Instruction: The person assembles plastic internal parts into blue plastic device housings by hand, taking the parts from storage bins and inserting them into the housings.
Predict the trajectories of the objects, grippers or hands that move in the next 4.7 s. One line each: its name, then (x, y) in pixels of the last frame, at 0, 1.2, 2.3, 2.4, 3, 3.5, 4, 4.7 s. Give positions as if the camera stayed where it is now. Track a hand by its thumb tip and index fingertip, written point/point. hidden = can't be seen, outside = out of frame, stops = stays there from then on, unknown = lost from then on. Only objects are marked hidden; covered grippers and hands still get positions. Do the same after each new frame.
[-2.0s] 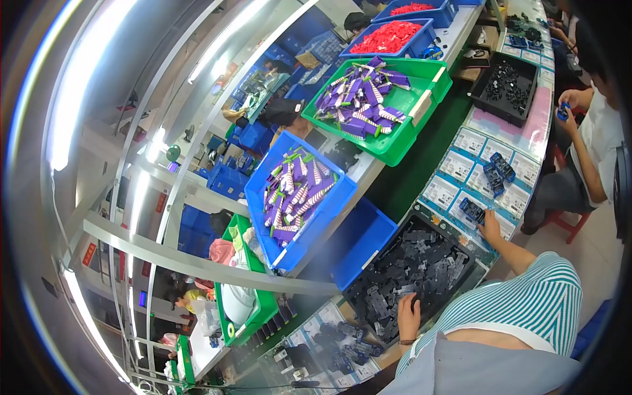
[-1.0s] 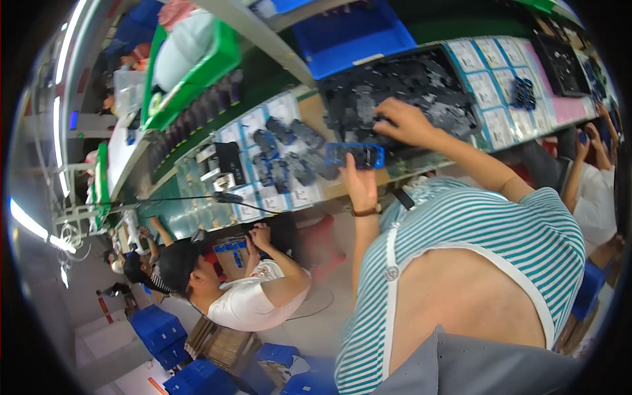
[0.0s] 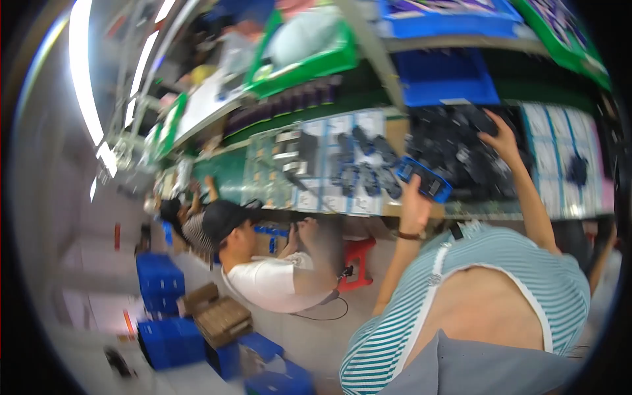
blue toy car body: (424, 180) (433, 173) (443, 164) (442, 164) (442, 157) (441, 153) (444, 153) (441, 163)
black plastic chassis plate: hidden (495, 153) (479, 148) (478, 151) (446, 156) (442, 155) (443, 154) (440, 164)
left hand: (417, 176)/(417, 164) (422, 170)/(430, 162) (435, 164)/(431, 150) (436, 163)/(430, 149) (427, 163)/(443, 148) (442, 157)/(440, 147) (435, 151)/(432, 144) (432, 160)/(430, 151)
right hand: (482, 136)/(485, 111) (487, 151)/(484, 152) (484, 160)/(484, 133) (480, 165)/(481, 137) (449, 173)/(455, 146) (449, 172)/(450, 140) (462, 159)/(454, 156) (460, 171)/(454, 162)

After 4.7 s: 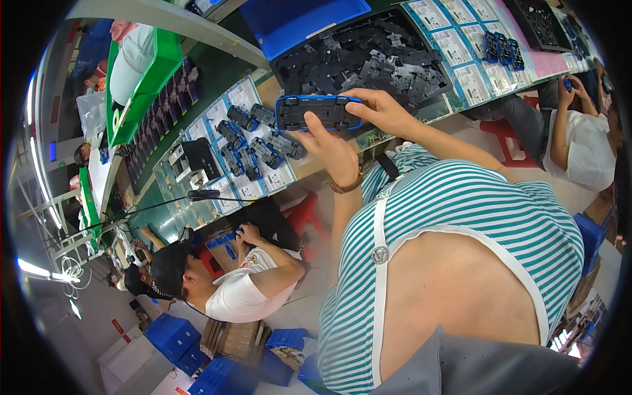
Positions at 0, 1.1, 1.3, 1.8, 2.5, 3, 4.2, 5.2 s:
blue toy car body: (319, 114) (299, 158) (307, 142) (271, 142) (262, 155) (266, 149) stops
blue toy car body: (491, 47) (491, 47) (491, 47) (491, 47) (491, 47) (488, 46) (342, 103) (345, 86)
black plastic chassis plate: (319, 115) (296, 159) (303, 144) (270, 142) (262, 155) (266, 149) stops
left hand: (306, 117)/(301, 106) (293, 161)/(298, 155) (299, 145)/(308, 140) (267, 148)/(273, 142) (262, 157)/(262, 161) (275, 155)/(277, 153) (311, 105)/(332, 91) (312, 89)/(329, 76)
right hand: (347, 111)/(338, 102) (365, 129)/(359, 120) (372, 131)/(366, 122) (373, 133)/(368, 124) (395, 120)/(393, 111) (478, 56)/(498, 62) (372, 65)/(380, 53) (388, 41)/(384, 26)

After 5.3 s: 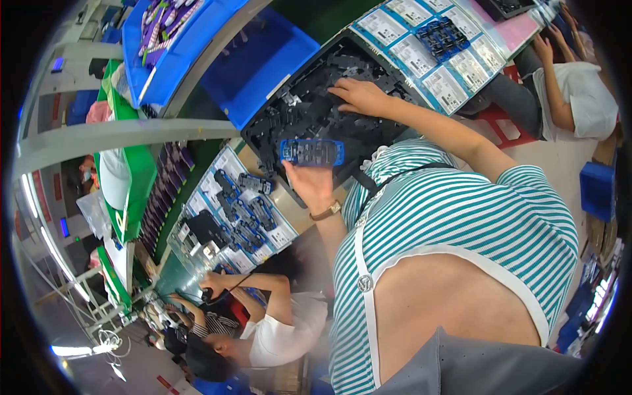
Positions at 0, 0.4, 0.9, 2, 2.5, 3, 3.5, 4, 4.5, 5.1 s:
blue toy car body: (312, 152) (308, 155) (309, 149) (302, 137) (298, 139) (299, 137) (295, 143) (292, 168) (298, 186) (287, 217)
black plastic chassis plate: hidden hidden hidden (310, 91) (324, 176) (301, 139) (296, 142) (293, 168) (300, 187) (287, 216)
left hand: (283, 161)/(296, 143) (277, 166)/(291, 145) (276, 158)/(292, 137) (267, 154)/(278, 124) (265, 163)/(275, 130) (273, 159)/(283, 128) (293, 142)/(281, 131) (277, 173)/(269, 163) (284, 195)/(279, 185) (290, 214)/(284, 212)
right hand: (343, 107)/(333, 93) (353, 97)/(340, 79) (358, 91)/(343, 80) (333, 109)/(312, 73) (349, 183)/(313, 160) (327, 153)/(301, 119) (318, 154)/(292, 124) (312, 163)/(303, 151) (318, 185)/(309, 172) (338, 177)/(326, 163)

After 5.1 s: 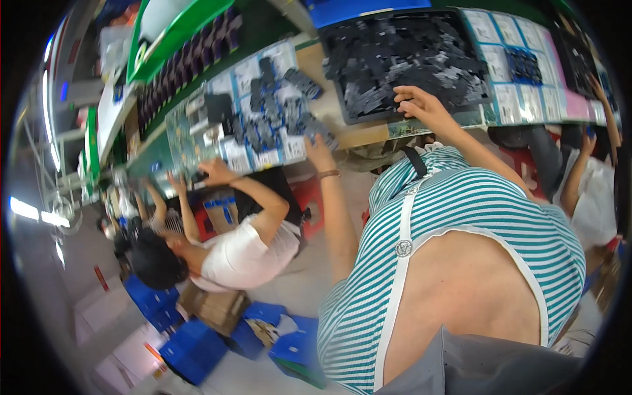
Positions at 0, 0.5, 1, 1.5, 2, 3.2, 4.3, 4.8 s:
blue toy car body: (318, 131) (303, 123) (316, 117) stops
blue toy car body: (515, 64) (515, 64) (513, 70) (454, 55) (389, 96) (393, 96) (409, 99) (386, 164)
black plastic chassis plate: (318, 130) (303, 123) (316, 117) stops
black plastic chassis plate: hidden hidden hidden hidden hidden (435, 55) (419, 51) (388, 156)
left hand: (325, 128)/(317, 125) (257, 143)/(249, 135) (329, 113)/(325, 112) (407, 66)/(419, 59) (359, 104)/(373, 83) (356, 99)/(375, 83) (369, 115)/(382, 85) (356, 180)/(369, 146)
right hand: (411, 105)/(403, 90) (499, 89)/(506, 85) (510, 80)/(511, 83) (475, 74)/(470, 70) (416, 32)/(414, 20) (452, 58)/(439, 52) (447, 71)/(438, 51) (410, 175)/(405, 163)

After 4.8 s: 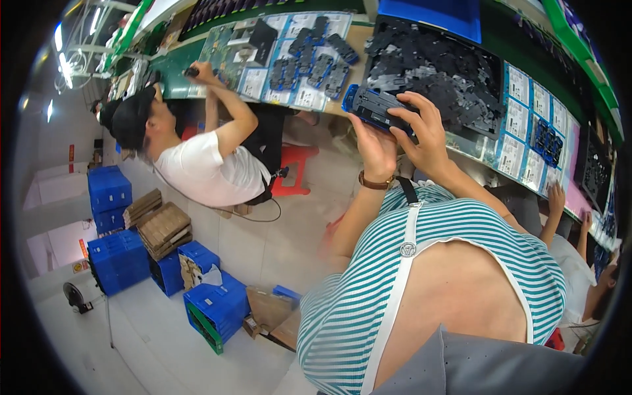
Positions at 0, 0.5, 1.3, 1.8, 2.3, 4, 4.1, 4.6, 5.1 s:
blue toy car body: (378, 109) (306, 169) (286, 176) (355, 120) (396, 97) (353, 79) stops
blue toy car body: (541, 138) (541, 138) (541, 138) (541, 138) (541, 138) (533, 135) (540, 138) (441, 65) (435, 63)
black plastic chassis plate: (383, 109) (307, 169) (286, 177) (354, 121) (396, 97) (353, 79) stops
left hand: (347, 116)/(370, 96) (290, 186)/(289, 172) (259, 193)/(258, 174) (343, 119)/(342, 103) (398, 88)/(385, 81) (329, 75)/(323, 74) (356, 51)/(353, 50) (406, 46)/(434, 48) (408, 49)/(432, 48)
right hand: (396, 131)/(395, 112) (309, 196)/(295, 185) (294, 198)/(291, 176) (384, 145)/(383, 117) (454, 122)/(455, 105) (531, 144)/(528, 147) (535, 142)/(533, 145) (469, 83)/(467, 79) (485, 82)/(480, 75)

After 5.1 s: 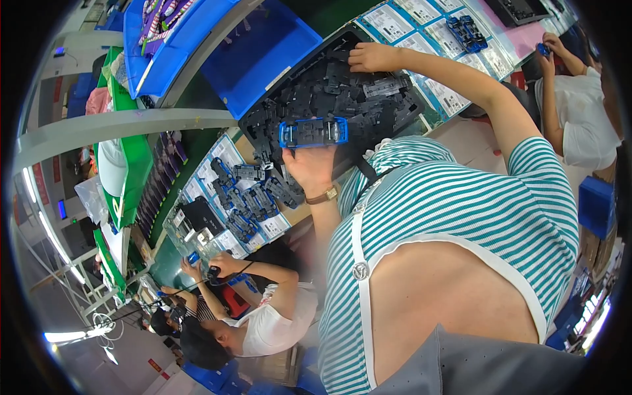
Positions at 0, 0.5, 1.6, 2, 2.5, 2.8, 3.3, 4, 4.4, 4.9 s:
blue toy car body: (313, 132) (316, 134) (309, 145) (304, 148) (301, 145) (299, 148) (291, 147) (286, 156) stops
black plastic chassis plate: hidden hidden hidden hidden (335, 76) (335, 76) (298, 136) (292, 144) (291, 146) (288, 149)
left hand: (283, 145)/(296, 119) (284, 139)/(304, 117) (284, 150)/(301, 127) (279, 154)/(296, 131) (275, 150)/(290, 127) (272, 155)/(287, 129) (268, 159)/(284, 124) (284, 145)/(281, 131) (273, 152)/(275, 135) (272, 154)/(271, 134)
right hand: (364, 70)/(354, 69) (366, 44)/(358, 39) (339, 85)/(336, 83) (333, 86)/(335, 70) (342, 91)/(339, 75) (344, 93)/(339, 76) (327, 143)/(306, 126) (320, 149)/(301, 130) (316, 148)/(302, 125) (319, 138)/(303, 126)

